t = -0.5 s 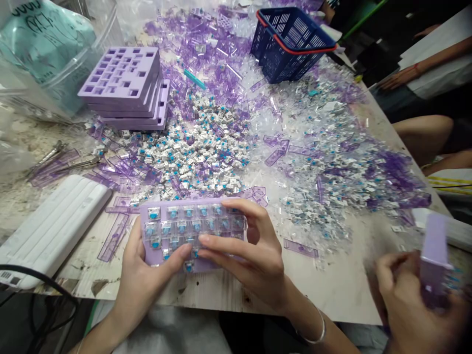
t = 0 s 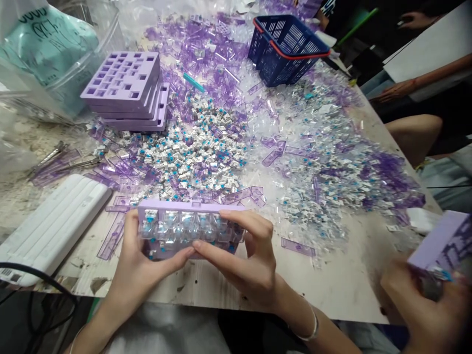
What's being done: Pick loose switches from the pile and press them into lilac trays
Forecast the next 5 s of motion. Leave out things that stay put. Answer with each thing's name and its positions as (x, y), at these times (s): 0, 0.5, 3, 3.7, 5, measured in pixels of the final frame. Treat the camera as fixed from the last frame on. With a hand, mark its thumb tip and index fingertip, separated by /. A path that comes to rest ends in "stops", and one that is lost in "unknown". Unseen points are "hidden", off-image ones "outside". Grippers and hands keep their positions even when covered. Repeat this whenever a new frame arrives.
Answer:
lilac tray with blue switches: (192, 228) (174, 231) (216, 283) (216, 273) (187, 261)
left hand: (193, 241)/(159, 217) (185, 241)/(137, 232) (205, 284)/(195, 246) (214, 319)/(228, 297) (176, 300)/(192, 285)
right hand: (207, 244)/(197, 241) (192, 252)/(219, 191) (251, 214)/(249, 210) (260, 221)/(256, 219) (218, 273)/(209, 259)

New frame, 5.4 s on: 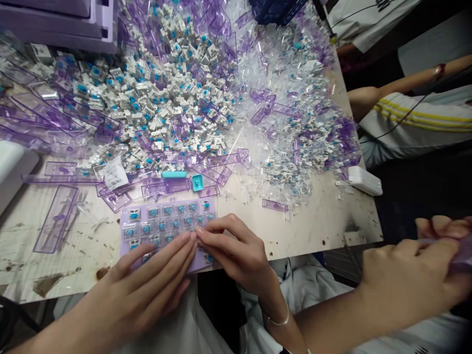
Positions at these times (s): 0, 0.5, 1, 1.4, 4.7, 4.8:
right hand: (205, 242)/(192, 234) (207, 244)/(195, 233) (206, 242)/(192, 233) (207, 241)/(192, 234) (238, 155)/(235, 137) (236, 161)/(235, 152)

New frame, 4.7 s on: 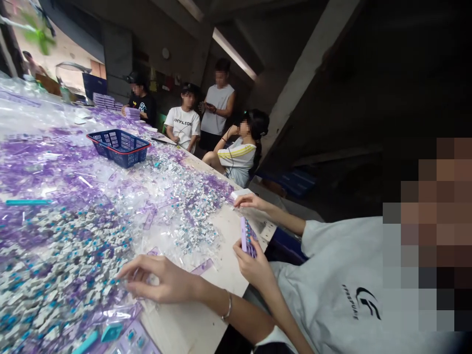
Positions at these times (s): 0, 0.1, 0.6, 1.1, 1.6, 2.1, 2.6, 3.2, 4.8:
right hand: (126, 294)/(117, 286) (124, 302)/(119, 298) (126, 308)/(131, 276) (147, 270)/(145, 262) outside outside outside outside (163, 280)/(162, 279)

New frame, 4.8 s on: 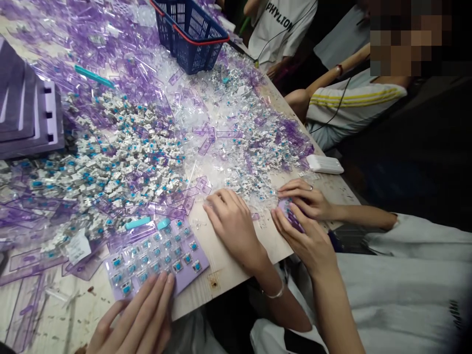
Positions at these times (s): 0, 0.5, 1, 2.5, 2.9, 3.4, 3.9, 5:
right hand: (206, 205)/(206, 204) (206, 264)/(203, 256) (179, 280)/(175, 271) (188, 271)/(172, 270) (221, 231)/(210, 225) (213, 223)/(210, 215) (208, 221)/(206, 215) (185, 290)/(175, 289)

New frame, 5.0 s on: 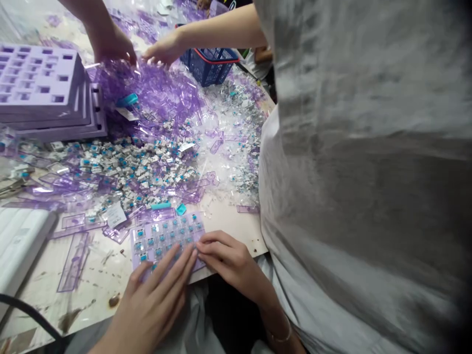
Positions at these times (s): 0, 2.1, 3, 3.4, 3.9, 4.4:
lilac tray with blue switches: (169, 244) (167, 261) (156, 290) (150, 277) (153, 273) (163, 264)
right hand: (202, 255)/(194, 254) (195, 267)/(197, 267) (186, 317)/(192, 323) (184, 314)/(202, 280) (185, 311)/(196, 271) (182, 309)/(191, 238)

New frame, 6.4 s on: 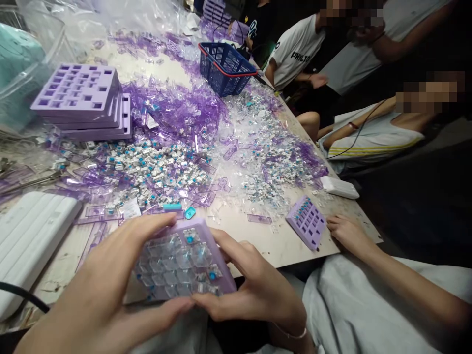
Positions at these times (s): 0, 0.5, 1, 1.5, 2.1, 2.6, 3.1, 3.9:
lilac tray with blue switches: (181, 264) (169, 273) (159, 264) (137, 266) (135, 256) (125, 243) (131, 250) (152, 240)
right hand: (191, 301)/(186, 227) (178, 310)/(210, 211) (162, 292)/(197, 214) (147, 313)/(164, 214) (162, 261)/(153, 247) (152, 253)/(162, 206) (156, 253)/(169, 220) (178, 253)/(183, 216)

